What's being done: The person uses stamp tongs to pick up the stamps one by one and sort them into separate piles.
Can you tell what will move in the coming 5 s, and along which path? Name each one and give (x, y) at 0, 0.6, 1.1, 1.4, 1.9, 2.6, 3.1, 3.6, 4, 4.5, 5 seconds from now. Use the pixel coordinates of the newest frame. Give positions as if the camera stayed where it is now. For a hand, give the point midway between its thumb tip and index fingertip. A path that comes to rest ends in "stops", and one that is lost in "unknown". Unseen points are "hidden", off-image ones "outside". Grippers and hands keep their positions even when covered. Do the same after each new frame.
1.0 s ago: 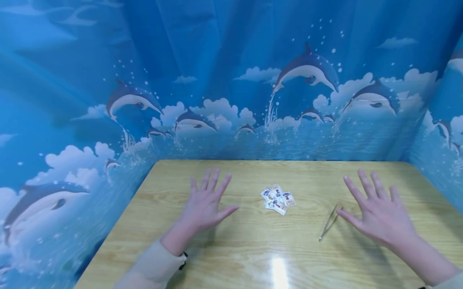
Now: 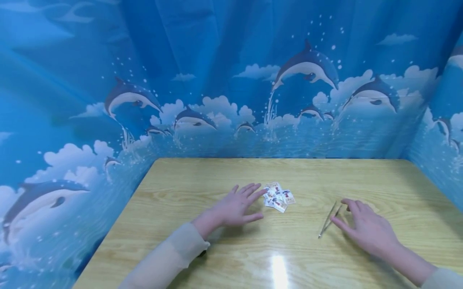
metal stamp tongs: (328, 220) (328, 220) (329, 220) (329, 221) (334, 223) (333, 214) (330, 212) (330, 211) (329, 202) (313, 213) (306, 213)
left hand: (265, 202) (271, 212) (270, 212) stops
right hand: (336, 210) (333, 219) (331, 221) (330, 221) (333, 221) (336, 218) (331, 215) (332, 213) (331, 205) (314, 215) (308, 216)

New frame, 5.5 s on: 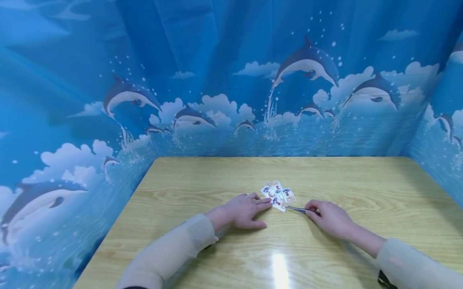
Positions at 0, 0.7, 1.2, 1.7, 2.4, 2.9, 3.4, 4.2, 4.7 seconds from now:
metal stamp tongs: (304, 210) (302, 208) (310, 204) (314, 216) (307, 214) (310, 224) (307, 221) (305, 214) (303, 209)
white illustrated postage stamp: (280, 204) (279, 204) (286, 201) (289, 218) (281, 219) stops
right hand: (305, 213) (305, 211) (313, 207) (317, 218) (309, 216) (313, 225) (310, 223) (307, 216) (306, 211)

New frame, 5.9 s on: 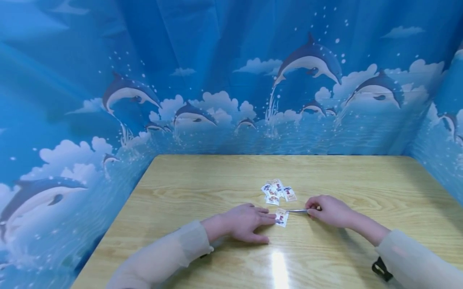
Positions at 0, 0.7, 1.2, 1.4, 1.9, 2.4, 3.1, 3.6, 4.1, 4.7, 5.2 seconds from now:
metal stamp tongs: (304, 210) (301, 209) (310, 202) (315, 199) (329, 193) (330, 186) (333, 177) (334, 175) (330, 174) (336, 178) (319, 190)
white illustrated postage stamp: (281, 218) (282, 218) (290, 212) (296, 209) (310, 203) (314, 195) (316, 188) stops
left hand: (273, 231) (273, 231) (270, 212) (270, 210) unknown
right hand: (306, 213) (304, 210) (312, 204) (319, 200) (333, 194) (334, 186) (335, 177) (336, 174) (334, 173) (338, 178) (321, 190)

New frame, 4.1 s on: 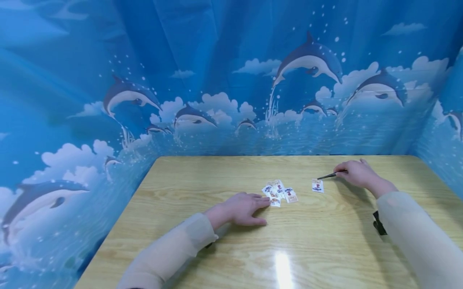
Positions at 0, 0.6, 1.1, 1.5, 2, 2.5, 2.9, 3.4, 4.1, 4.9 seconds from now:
metal stamp tongs: (332, 175) (337, 179) (320, 191) (317, 197) (312, 197) (314, 197) (317, 204) (309, 215) (309, 212) (309, 222)
white illustrated postage stamp: (291, 195) (291, 195) (291, 195) (291, 195) (291, 195) (291, 194) (293, 203) (285, 216) stops
right hand: (336, 174) (339, 179) (322, 191) (319, 198) (314, 199) (317, 198) (320, 205) (310, 215) (312, 213) (311, 224)

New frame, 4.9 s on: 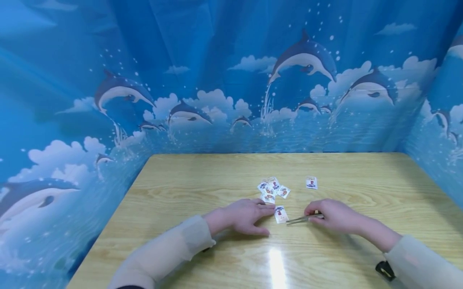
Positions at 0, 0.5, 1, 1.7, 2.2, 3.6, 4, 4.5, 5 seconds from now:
metal stamp tongs: (304, 218) (307, 214) (304, 218) (304, 221) (309, 213) (304, 205) (307, 202) (323, 195) (339, 190)
white illustrated postage stamp: (281, 214) (280, 214) (280, 214) (283, 212) (283, 211) (283, 211) (286, 209) (303, 200) (317, 194)
right hand: (306, 220) (309, 215) (307, 219) (305, 224) (311, 217) (307, 208) (310, 203) (327, 196) (344, 192)

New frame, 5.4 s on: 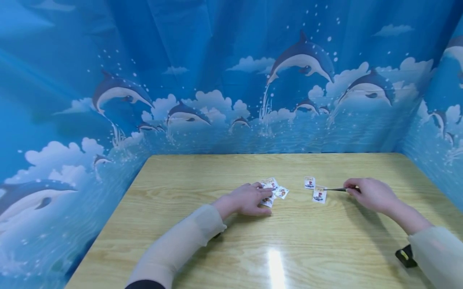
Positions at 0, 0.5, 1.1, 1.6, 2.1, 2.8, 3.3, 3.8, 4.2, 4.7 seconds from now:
metal stamp tongs: (341, 189) (339, 186) (338, 185) (339, 183) (335, 181) (325, 188) (320, 186) (322, 188) (314, 186) (295, 181)
right hand: (346, 190) (345, 187) (342, 185) (342, 185) (339, 182) (327, 188) (321, 188) (323, 190) (316, 187) (298, 182)

